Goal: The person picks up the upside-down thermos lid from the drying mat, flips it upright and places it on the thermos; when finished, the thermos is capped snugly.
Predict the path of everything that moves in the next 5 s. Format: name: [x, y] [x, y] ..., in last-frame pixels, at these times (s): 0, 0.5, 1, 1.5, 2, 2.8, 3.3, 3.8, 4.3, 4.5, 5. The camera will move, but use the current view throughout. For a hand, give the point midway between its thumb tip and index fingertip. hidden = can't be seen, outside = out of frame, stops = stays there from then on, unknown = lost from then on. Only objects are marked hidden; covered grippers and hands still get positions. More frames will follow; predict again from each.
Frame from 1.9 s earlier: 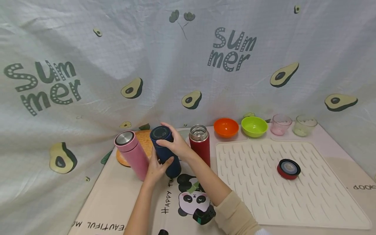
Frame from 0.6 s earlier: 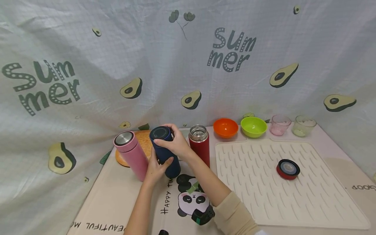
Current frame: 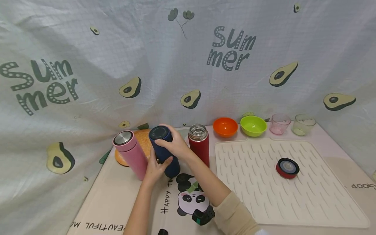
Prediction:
red thermos lid with steel top: [287, 168] [287, 168] [287, 168] [287, 168] [287, 168] [287, 168] [287, 168] [288, 168] [262, 168] [242, 170] [211, 186]
left hand: [162, 147] [163, 148] [163, 148] [163, 148] [162, 152] [164, 180] [172, 191] [178, 193] [191, 193] [199, 190] [206, 184]
right hand: [155, 133] [155, 134] [155, 134] [154, 134] [163, 143] [216, 172] [267, 162] [284, 166] [256, 168] [238, 170] [207, 185]

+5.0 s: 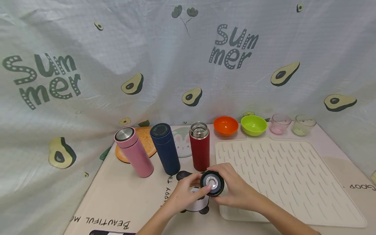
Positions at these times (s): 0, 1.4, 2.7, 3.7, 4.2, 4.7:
red thermos lid with steel top: [212, 183] [211, 181] [202, 125] stops
left hand: [206, 181] [207, 180] [194, 134] stops
right hand: [207, 183] [204, 179] [197, 124] stops

